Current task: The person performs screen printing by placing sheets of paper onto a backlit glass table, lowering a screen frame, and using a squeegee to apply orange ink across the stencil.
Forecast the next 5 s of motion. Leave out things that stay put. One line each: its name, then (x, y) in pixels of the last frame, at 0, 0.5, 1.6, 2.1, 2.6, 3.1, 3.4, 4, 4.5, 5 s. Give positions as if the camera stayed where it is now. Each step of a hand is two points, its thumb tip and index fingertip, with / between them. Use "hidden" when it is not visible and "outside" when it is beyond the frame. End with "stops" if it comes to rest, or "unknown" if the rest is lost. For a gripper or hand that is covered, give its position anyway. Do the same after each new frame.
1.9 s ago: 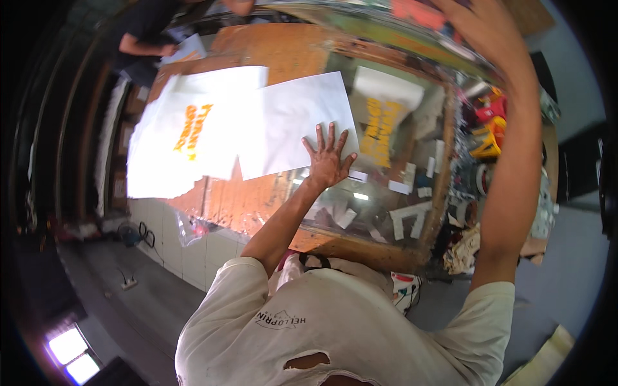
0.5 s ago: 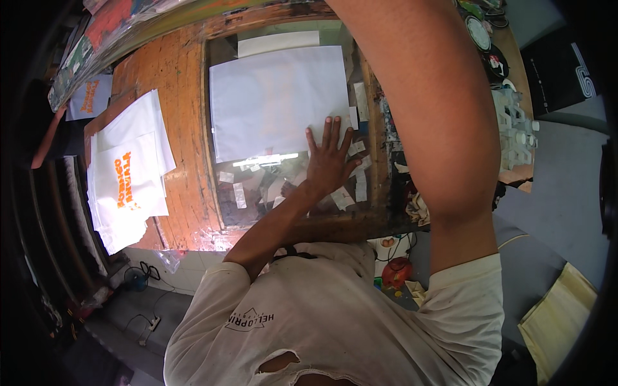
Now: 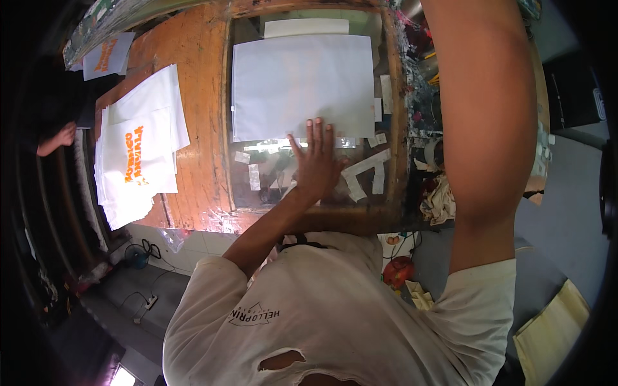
screen printing frame: hidden hidden (299, 76) (304, 74) (298, 78) (285, 74) (265, 38) outside outside outside
squeegee: hidden hidden (301, 114) (303, 20) (312, 15) (292, 142) (281, 72) outside hidden outside
white paper sheet: (303, 89) (296, 92) hidden hidden hidden hidden (261, 154) (286, 78) (130, 127) (147, 91)
left hand: (348, 159)/(332, 126) (336, 176)/(324, 147) (263, 163)/(281, 162) (265, 167)/(275, 172) (269, 168)/(276, 174) (259, 162)/(269, 160) (228, 129)/(239, 116) (232, 98)/(228, 104) (161, 140)/(141, 140) (248, 146)/(233, 136)

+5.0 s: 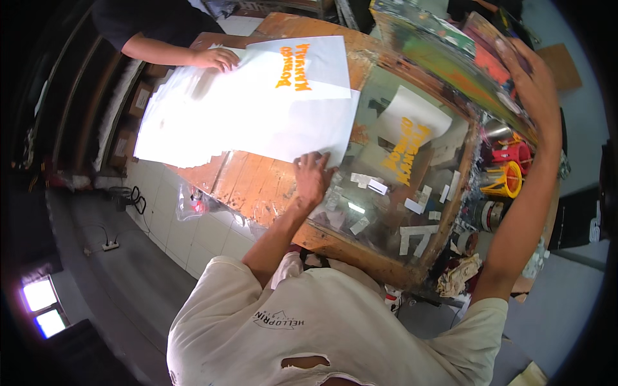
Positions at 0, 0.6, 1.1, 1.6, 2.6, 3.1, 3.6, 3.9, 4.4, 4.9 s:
screen printing frame: (452, 63) (467, 75) (473, 78) (476, 76) hidden hidden hidden (419, 44) (422, 146) (405, 142)
squeegee: (500, 46) hidden hidden hidden hidden hidden hidden hidden (406, 183) (393, 183)
white paper sheet: (301, 127) (360, 128) (398, 149) (399, 150) (401, 151) (402, 150) (402, 150) (406, 152) hidden hidden
left hand: (334, 169)/(327, 153) (392, 176)/(392, 152) (413, 215)/(422, 189) (420, 227)/(430, 200) (424, 226)/(428, 197) (402, 221)/(407, 191) (400, 220)/(405, 192) (393, 216)/(399, 190) (357, 190)/(367, 193) (349, 188)/(351, 196)
right hand: (499, 46)/(502, 45) (497, 38)/(505, 64) (506, 54)/(502, 59) (506, 58)/(503, 61) unknown

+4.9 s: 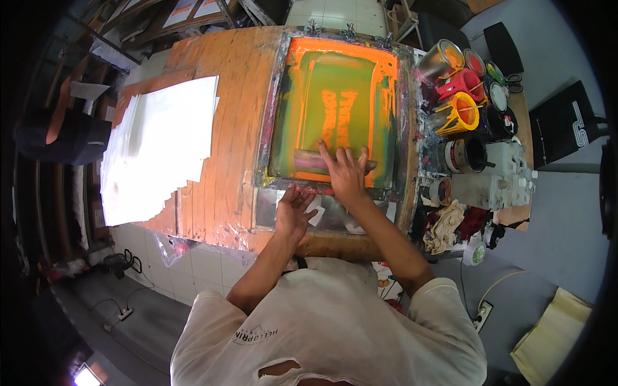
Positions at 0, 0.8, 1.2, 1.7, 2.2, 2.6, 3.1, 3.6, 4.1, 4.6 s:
screen printing frame: (334, 116) (332, 113) (331, 114) (335, 103) (316, 43) outside (336, 26) (346, 30) (341, 29) (331, 31)
squeegee: (333, 162) (348, 49) (342, 74) (342, 149) (350, 12) outside outside outside (402, 1) (403, 9)
white paper sheet: hidden hidden hidden hidden (334, 128) (264, 118) (174, 39) stops
stack of white paper: (156, 147) (156, 147) (156, 147) (156, 147) (156, 147) (156, 147) (156, 147) (156, 147) (162, 150) (169, 150)
left hand: (292, 183)/(302, 189) (293, 192)/(301, 200) (296, 190)/(303, 196) (292, 172)/(302, 169) (281, 124)/(266, 126) (200, 113)/(193, 115) (211, 180)/(205, 176) (180, 147)/(175, 143) (144, 130)/(133, 123) (152, 129)/(140, 125)
right hand: (335, 161)/(322, 140) (349, 55)/(340, 37) (347, 76)/(333, 60) (328, 159)/(337, 128) outside/(379, 16) outside outside outside outside outside

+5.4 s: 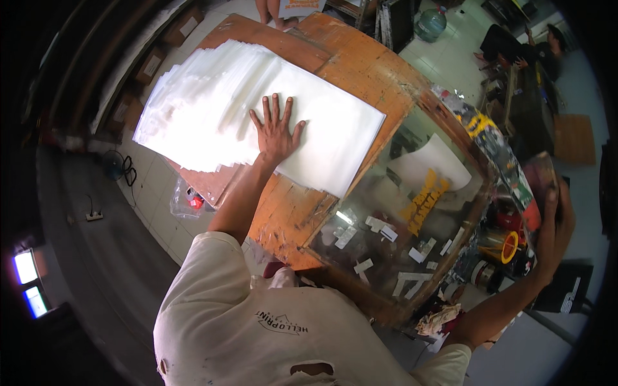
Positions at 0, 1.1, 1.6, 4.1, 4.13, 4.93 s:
screen printing frame: (494, 154) (522, 185) (522, 183) hidden hidden (421, 189)
squeegee: (543, 183) hidden hidden hidden hidden (401, 235)
white paper sheet: hidden (377, 163) (423, 200) (426, 204) (426, 204) hidden
stack of white paper: (256, 116) (276, 122) stops
left hand: (301, 122)/(289, 98) (398, 213)/(404, 190) (420, 250)/(431, 228) (393, 263)/(403, 239) (396, 260)/(404, 235) (358, 231)/(355, 232)
right hand: (552, 189)/(554, 175) (564, 173)/(551, 187) (561, 173)/(547, 173) (561, 169)/(548, 185) (560, 173)/(548, 189) (399, 233)/(407, 215)

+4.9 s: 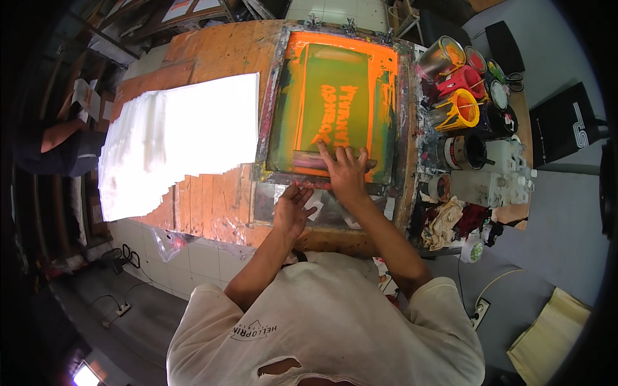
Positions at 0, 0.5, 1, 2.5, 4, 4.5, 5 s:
screen printing frame: (332, 111) (335, 107) (331, 109) (347, 10) (324, 7) (322, 9) (335, 10)
squeegee: (333, 162) (341, 75) (365, 48) hidden hidden hidden hidden
white paper sheet: hidden hidden hidden (337, 114) (139, 45) stops
white paper sheet: hidden hidden hidden hidden (247, 116) (326, 119) (330, 121)
left hand: (291, 182)/(299, 187) (291, 181)/(301, 190) (293, 186)/(301, 194) (287, 109)/(281, 115) (298, 142)/(286, 122) (372, 169)/(374, 145) (380, 185)/(381, 154)
right hand: (332, 163)/(323, 141) (344, 75)/(334, 56) (370, 55)/(361, 35) outside outside outside outside

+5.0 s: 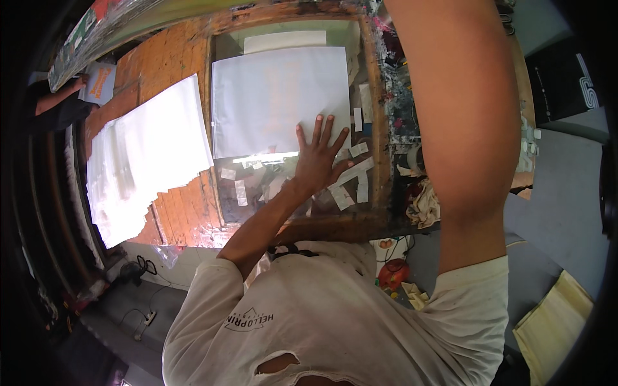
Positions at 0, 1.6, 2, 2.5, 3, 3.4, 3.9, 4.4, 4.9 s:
screen printing frame: (164, 17) (66, 86) (178, 51) (182, 57) (271, 96) (279, 93) (282, 87) (281, 90) (270, 91)
squeegee: hidden hidden hidden hidden (288, 145) (291, 148) (284, 46) (306, 15) (284, 102)
left hand: (351, 162)/(346, 128) (319, 181)/(305, 154) (310, 159)/(295, 129) (329, 170)/(322, 142) (250, 180)/(265, 172) (257, 177)/(271, 176) (257, 178)/(268, 182) (259, 185)/(268, 189) (260, 181)/(264, 186)

